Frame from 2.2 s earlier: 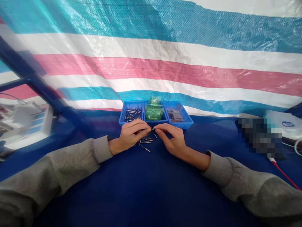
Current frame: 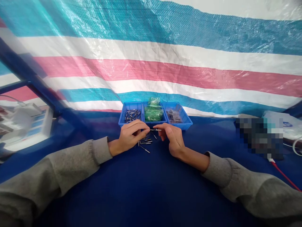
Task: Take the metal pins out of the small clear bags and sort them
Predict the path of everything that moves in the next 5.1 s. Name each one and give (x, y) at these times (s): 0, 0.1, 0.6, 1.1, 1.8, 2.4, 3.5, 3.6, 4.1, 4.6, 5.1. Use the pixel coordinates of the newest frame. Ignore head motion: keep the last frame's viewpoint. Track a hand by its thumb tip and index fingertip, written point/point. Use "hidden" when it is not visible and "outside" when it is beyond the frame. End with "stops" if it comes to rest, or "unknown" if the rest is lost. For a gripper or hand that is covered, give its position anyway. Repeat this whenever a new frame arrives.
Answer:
thin dark metal pin: (154, 130) (154, 129) (154, 130) (160, 145) (161, 145) (159, 138) (158, 141) (158, 142) (159, 142) (157, 136) (152, 125)
left hand: (149, 130)/(150, 130) (149, 130)/(149, 130) (149, 130)/(148, 130) (153, 145)/(152, 143) (153, 145)/(154, 143) (153, 139)/(153, 139) (154, 142)/(154, 142) (154, 142)/(154, 142) (153, 142)/(153, 141) (152, 137)/(152, 137) (147, 127)/(147, 128)
right hand: (166, 127)/(153, 129) (168, 127)/(154, 131) (167, 124)/(157, 141) (157, 131)/(149, 127) (161, 131)/(151, 122) (164, 131)/(151, 120) (161, 133)/(148, 123) (160, 133)/(148, 122) (159, 131)/(150, 118) stops

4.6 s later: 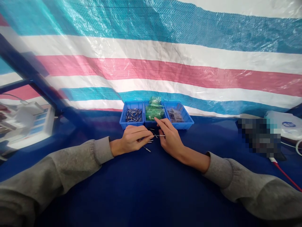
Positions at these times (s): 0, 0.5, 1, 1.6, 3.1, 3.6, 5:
thin dark metal pin: (158, 136) (152, 124) (153, 127) (152, 129) (150, 129) (151, 130) hidden
left hand: (152, 136)/(152, 137) (147, 126)/(148, 127) (148, 128)/(148, 129) (150, 130)/(149, 128) (148, 128)/(149, 126) (150, 131)/(149, 130) (137, 105)/(137, 95)
right hand: (161, 131)/(152, 117) (160, 130)/(152, 117) (159, 128)/(155, 129) (155, 131)/(152, 133) (158, 131)/(159, 147) (159, 131)/(151, 134) (154, 134)/(152, 137)

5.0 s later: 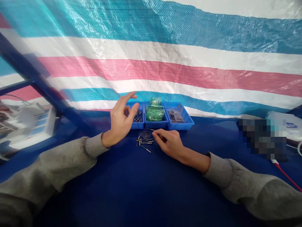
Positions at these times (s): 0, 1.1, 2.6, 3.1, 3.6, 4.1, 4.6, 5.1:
thin dark metal pin: (146, 149) (148, 147) (153, 131) stops
left hand: (137, 106)/(138, 95) (145, 125)/(150, 126) (150, 131)/(149, 132) (152, 132)/(151, 132) (147, 130)/(149, 130) (148, 131)/(151, 131) (150, 132)/(153, 127) (152, 135)/(155, 126)
right hand: (154, 134)/(152, 137) (150, 148)/(152, 149) (155, 132)/(155, 134) (158, 130)/(157, 135) (156, 133)/(157, 140) (155, 133)/(157, 142) stops

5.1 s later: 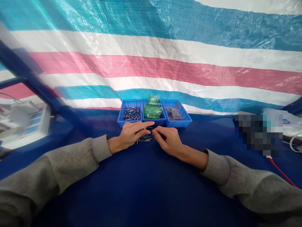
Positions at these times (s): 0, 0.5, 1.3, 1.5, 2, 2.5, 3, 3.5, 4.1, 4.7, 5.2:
left hand: (150, 133)/(153, 125) (150, 132)/(153, 127) (150, 132)/(151, 126) (150, 132)/(151, 127) (151, 131)/(150, 128) (148, 130)/(149, 129) (145, 128)/(147, 128) (147, 129)/(152, 125) (148, 129)/(155, 125) (149, 130)/(151, 128) (151, 130)/(150, 128)
right hand: (153, 132)/(157, 140) (153, 132)/(157, 141) (154, 133)/(150, 130) (153, 133)/(149, 131) (156, 129)/(153, 132) (153, 131)/(152, 135) (153, 132)/(154, 138) (153, 132)/(155, 139) (153, 132)/(156, 139) (155, 130)/(151, 128) (156, 130)/(153, 132)

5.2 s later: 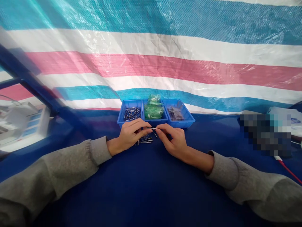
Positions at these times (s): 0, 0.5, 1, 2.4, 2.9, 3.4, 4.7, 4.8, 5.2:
left hand: (152, 131)/(150, 129) (146, 128)/(148, 128) (149, 131)/(152, 126) (151, 133)/(151, 128) (152, 131)/(148, 131) (152, 131)/(148, 131) (147, 128)/(155, 124) (146, 128)/(154, 123) (147, 127)/(150, 123)

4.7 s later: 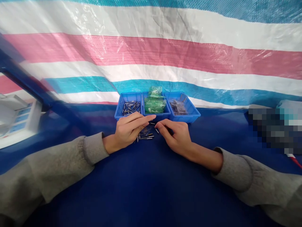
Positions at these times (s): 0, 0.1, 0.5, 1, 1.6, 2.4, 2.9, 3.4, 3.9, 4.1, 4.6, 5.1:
thin dark metal pin: (151, 123) (152, 124) (152, 122) (151, 124) (152, 125) (149, 122) (152, 124) (151, 127) (151, 124) (138, 101) hidden hidden
left hand: (147, 124)/(156, 118) (146, 123)/(155, 118) (147, 123)/(151, 118) (149, 125)/(150, 120) (150, 127)/(150, 125) (143, 124)/(152, 116) (150, 128)/(149, 125) (151, 130)/(149, 127) (146, 123)/(148, 122) (137, 102)/(138, 100) (144, 118)/(147, 118) (144, 119)/(147, 117)
right hand: (158, 125)/(156, 132) (158, 125)/(156, 131) (159, 126)/(154, 125) (154, 128)/(152, 127) (155, 128)/(152, 130) (156, 127)/(154, 130) (159, 126)/(154, 124) (153, 131)/(150, 134) (154, 130)/(151, 133) (154, 130)/(151, 134) (155, 129)/(152, 127) (150, 137)/(149, 138)

